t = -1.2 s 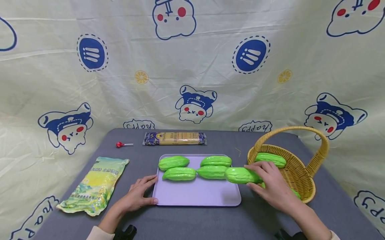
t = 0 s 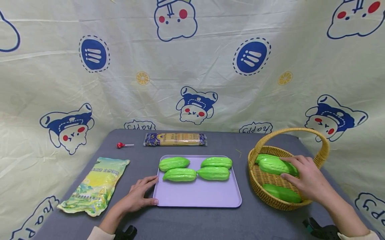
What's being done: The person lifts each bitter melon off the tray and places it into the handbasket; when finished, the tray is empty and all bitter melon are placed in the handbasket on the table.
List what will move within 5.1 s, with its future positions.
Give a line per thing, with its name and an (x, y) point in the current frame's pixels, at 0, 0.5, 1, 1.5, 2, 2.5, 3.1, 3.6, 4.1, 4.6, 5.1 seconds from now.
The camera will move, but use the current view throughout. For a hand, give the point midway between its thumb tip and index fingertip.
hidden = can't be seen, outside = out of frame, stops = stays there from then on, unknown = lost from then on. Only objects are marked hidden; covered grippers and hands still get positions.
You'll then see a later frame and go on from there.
green bitter melon: (276, 166) (276, 162) (272, 160) (268, 162) (268, 164) (267, 168) stops
right hand: (285, 166) (286, 161) (280, 158) (275, 160) (274, 164) (272, 167) (271, 168) (271, 168) (271, 165) (272, 167) (274, 169)

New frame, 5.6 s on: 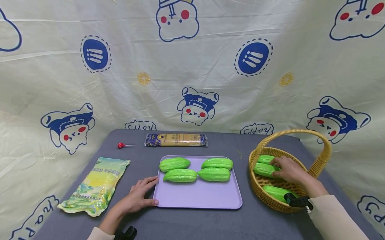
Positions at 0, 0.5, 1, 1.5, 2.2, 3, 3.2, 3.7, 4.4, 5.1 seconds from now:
right hand: (275, 169) (275, 168) (275, 165) (271, 170) (252, 185) (227, 183) (226, 178) (224, 173) (227, 178) (230, 182)

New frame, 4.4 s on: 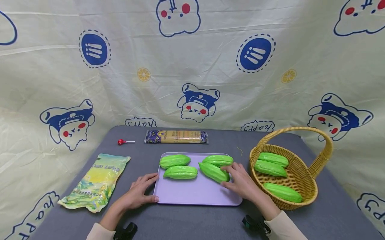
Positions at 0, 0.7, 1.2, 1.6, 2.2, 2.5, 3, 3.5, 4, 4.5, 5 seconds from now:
green bitter melon: (214, 173) (214, 176) (212, 176) (208, 177) (207, 184) (202, 187) (199, 188) (198, 184) (200, 186) (204, 183) (216, 175)
right hand: (227, 176) (230, 179) (227, 171) (218, 177) (216, 184) (213, 185) (209, 187) (206, 184) (207, 185) (212, 182) (223, 175)

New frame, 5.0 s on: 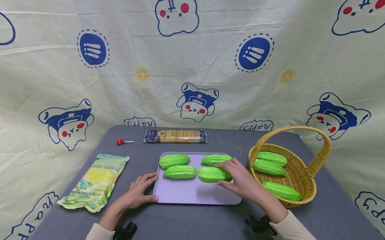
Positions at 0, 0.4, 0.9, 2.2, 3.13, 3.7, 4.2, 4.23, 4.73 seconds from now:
green bitter melon: (215, 175) (226, 171) (247, 169) (275, 171) (271, 174) stops
right hand: (222, 174) (234, 170) (254, 169) (281, 171) (278, 173) (276, 173) stops

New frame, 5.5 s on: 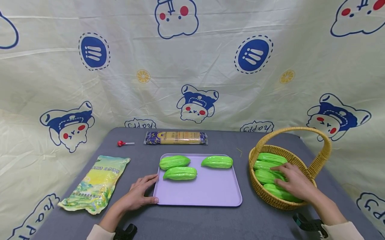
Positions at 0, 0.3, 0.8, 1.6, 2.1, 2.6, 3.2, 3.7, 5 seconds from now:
right hand: (277, 174) (276, 173) (269, 174) (244, 178) (231, 172) (226, 165) (224, 160) (224, 159) (225, 166)

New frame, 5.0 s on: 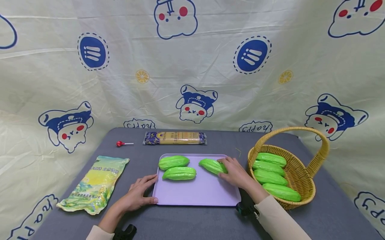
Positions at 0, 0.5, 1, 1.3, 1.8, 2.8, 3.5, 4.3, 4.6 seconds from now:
green bitter melon: (214, 167) (214, 169) (216, 168) (217, 168) (223, 168) (252, 175) (272, 173) (289, 170) (292, 171)
right hand: (224, 166) (225, 168) (226, 168) (227, 168) (233, 169) (261, 176) (282, 176) (297, 174) (299, 172)

